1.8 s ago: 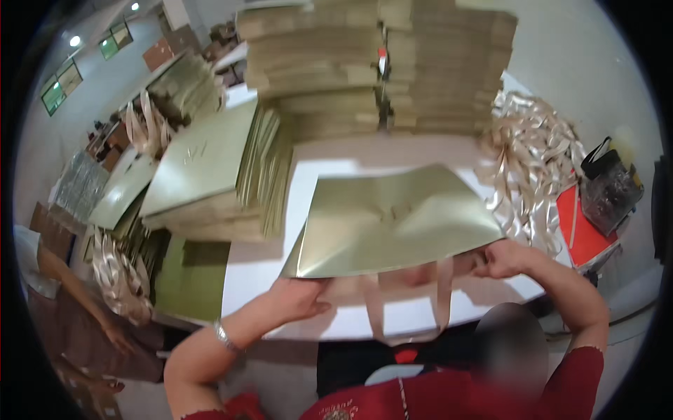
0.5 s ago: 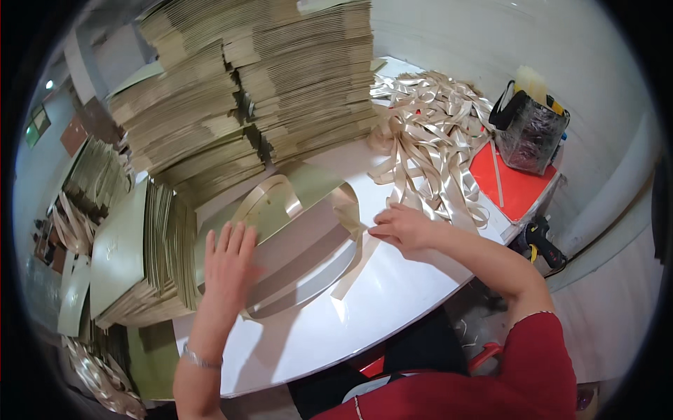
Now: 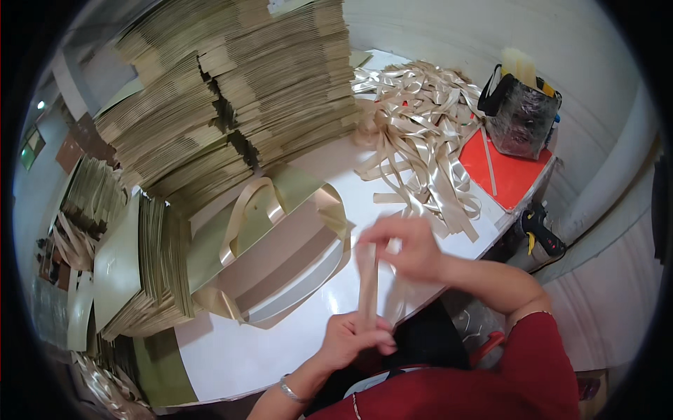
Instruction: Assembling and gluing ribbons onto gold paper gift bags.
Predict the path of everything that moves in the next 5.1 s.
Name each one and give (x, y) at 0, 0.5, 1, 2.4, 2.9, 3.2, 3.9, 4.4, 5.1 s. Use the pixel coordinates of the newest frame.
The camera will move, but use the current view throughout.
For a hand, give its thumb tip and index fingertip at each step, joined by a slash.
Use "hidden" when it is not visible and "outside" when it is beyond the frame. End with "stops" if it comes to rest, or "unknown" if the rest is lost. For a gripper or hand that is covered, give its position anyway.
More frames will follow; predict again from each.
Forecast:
gold paper gift bag: (269, 239) (269, 239) (269, 239) (290, 224) (296, 235) (290, 230) (257, 229) (274, 230) (261, 249)
champagne satin ribbon: (368, 283) (327, 292) (337, 387) (343, 352) (343, 354) (338, 350) (344, 387) (355, 368) (355, 371)
left hand: (384, 338)/(388, 319) (249, 381)/(249, 382) (254, 343)/(257, 345) (324, 248)/(320, 236) (340, 265)/(337, 269) (326, 264)/(316, 258) (266, 317)/(268, 322) (265, 293)/(275, 296) (266, 306)/(281, 315)
right hand: (373, 247)/(362, 242) (403, 187)/(397, 188) (365, 270)/(359, 271) (341, 253)/(341, 265) (343, 265)/(342, 280) (347, 286)/(347, 278) (274, 299)/(258, 288) (255, 269)/(263, 267) (269, 305)/(265, 304)

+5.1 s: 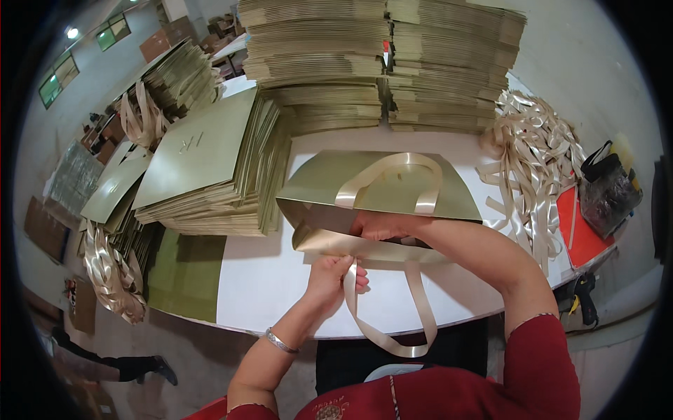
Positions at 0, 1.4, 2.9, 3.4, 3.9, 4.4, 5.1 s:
gold paper gift bag: (376, 197) (392, 182) (388, 184) (388, 190) (389, 194) (384, 193) (390, 191)
champagne satin ribbon: (405, 352) (417, 327) (409, 338) (411, 346) stops
black and yellow glue gun: (584, 297) (584, 297) (584, 297) (584, 297) (582, 294) (562, 294) (474, 265)
left hand: (349, 255)/(359, 269) (353, 245)/(352, 244) (354, 248)/(350, 252) (387, 267)/(391, 256) (415, 242)/(418, 237) (416, 236)/(418, 231) (418, 240)/(418, 226)
right hand: (359, 255)/(351, 252) (438, 260)/(438, 256) (385, 290)/(382, 287) (432, 259)/(433, 245) (572, 307)/(573, 314) (535, 326)/(540, 294) (462, 307)/(459, 287)

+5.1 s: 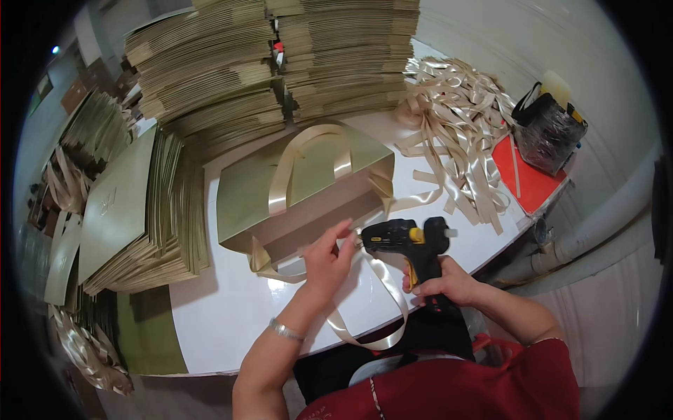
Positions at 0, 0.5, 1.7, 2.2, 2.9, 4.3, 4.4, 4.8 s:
gold paper gift bag: (307, 194) (308, 191) (306, 197) (319, 198) (325, 195) (324, 179) (315, 184) (313, 189)
black and yellow glue gun: (415, 247) (366, 265) (368, 240) (501, 228) (553, 239) hidden hidden hidden
left hand: (348, 237)/(344, 223) (296, 281)/(299, 275) (304, 290)/(304, 290) (296, 287)/(293, 287) (267, 294)/(253, 282) (326, 262)/(312, 248) (343, 247)/(330, 242) (348, 251)/(336, 243)
right hand: (416, 291)/(408, 271) (383, 310)/(370, 292) (381, 287)/(377, 271) (495, 276)/(480, 249) (547, 248)/(554, 251) (395, 241)/(381, 223) (369, 244)/(363, 223) (364, 254)/(361, 244)

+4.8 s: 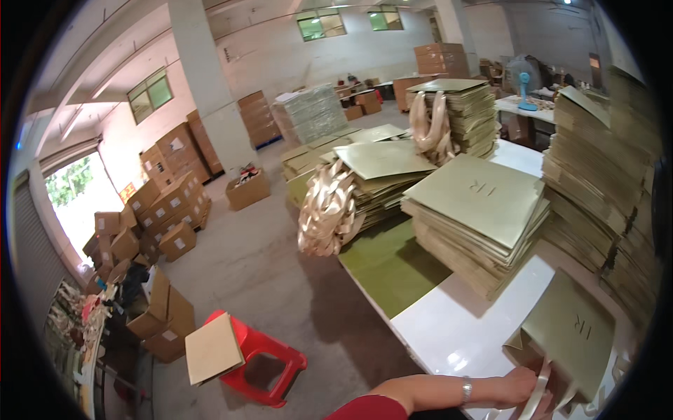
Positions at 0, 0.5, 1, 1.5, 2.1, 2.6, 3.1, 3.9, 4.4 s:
gold paper gift bag: (568, 331) (568, 334) (561, 343) (541, 259) (362, 161) (372, 155) stops
champagne satin ribbon: outside outside outside (458, 419) hidden hidden hidden hidden hidden
gold paper gift bag: (478, 196) (478, 196) (478, 196) (478, 196) (468, 194) (551, 317) (550, 352) (538, 376) (592, 305)
left hand: (532, 387)/(533, 375) (508, 375)/(506, 371) (506, 330)/(510, 327) (502, 353)/(501, 341) (334, 177)/(322, 167) (418, 241)/(415, 227) outside/(530, 390) (452, 371)/(458, 371) (525, 331)/(528, 338)
right hand: (536, 398)/(539, 391) (543, 401)/(554, 387) (592, 387)/(577, 393) (531, 372)/(535, 361) (469, 254)/(479, 235) (544, 410)/(552, 400) (554, 397)/(557, 399) outside unknown

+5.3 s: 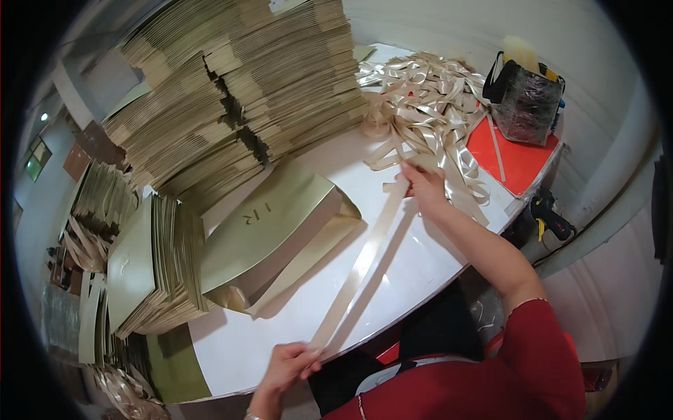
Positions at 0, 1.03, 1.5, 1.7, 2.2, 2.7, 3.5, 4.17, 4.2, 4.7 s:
gold paper gift bag: (279, 236) (285, 228) (275, 239) (285, 222) (302, 203) (314, 206) (304, 213) (287, 222) (287, 222) (292, 214)
champagne satin ribbon: (363, 262) (369, 330) (364, 326) (357, 331) (356, 335) (364, 340) (367, 305) (369, 262) (368, 262) (360, 333)
left hand: (317, 352)/(321, 354) (325, 256)/(312, 243) (294, 262)/(286, 257) (307, 242)/(299, 239) (323, 220)/(320, 224) (332, 220)/(329, 224) (334, 254)/(325, 229) (313, 321)/(287, 292) (320, 324)/(289, 293) (288, 286)/(291, 285)
right hand: (402, 164)/(399, 165) (349, 246)/(348, 254) (351, 225)/(350, 235) (353, 238)/(352, 248) (345, 219)/(347, 229) (343, 228)/(344, 243) (358, 247)/(356, 252) (303, 317)/(312, 326) (301, 317)/(310, 327) (297, 265)/(298, 256)

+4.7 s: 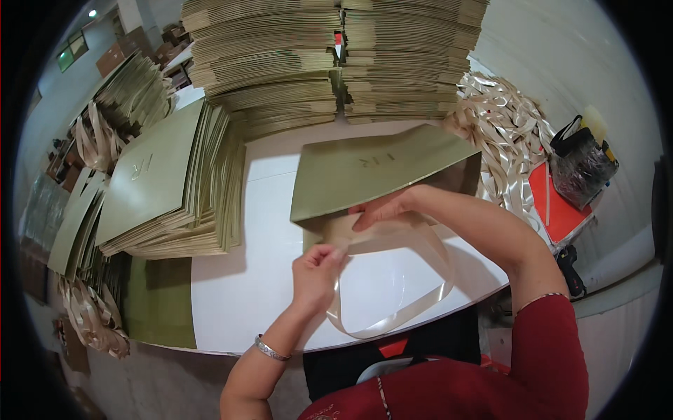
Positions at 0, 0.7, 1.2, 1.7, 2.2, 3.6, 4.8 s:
gold paper gift bag: (381, 176) (358, 196) (348, 209) (367, 203) (377, 199) (343, 180) (350, 182)
champagne satin ribbon: (394, 320) (390, 323) (379, 327) (388, 323) (392, 322) (392, 349) (382, 348)
left hand: (337, 249)/(339, 249) (316, 260)/(321, 266) (316, 275)/(329, 284) (328, 272)/(324, 254) (296, 293)/(306, 285) (316, 256)/(315, 259) (362, 239)/(364, 238)
right hand: (356, 230)/(355, 221) (318, 237)/(318, 229) (283, 243)/(283, 230) (322, 251)/(314, 229) (443, 247)/(441, 237) (408, 285)/(400, 282) (397, 269)/(400, 267)

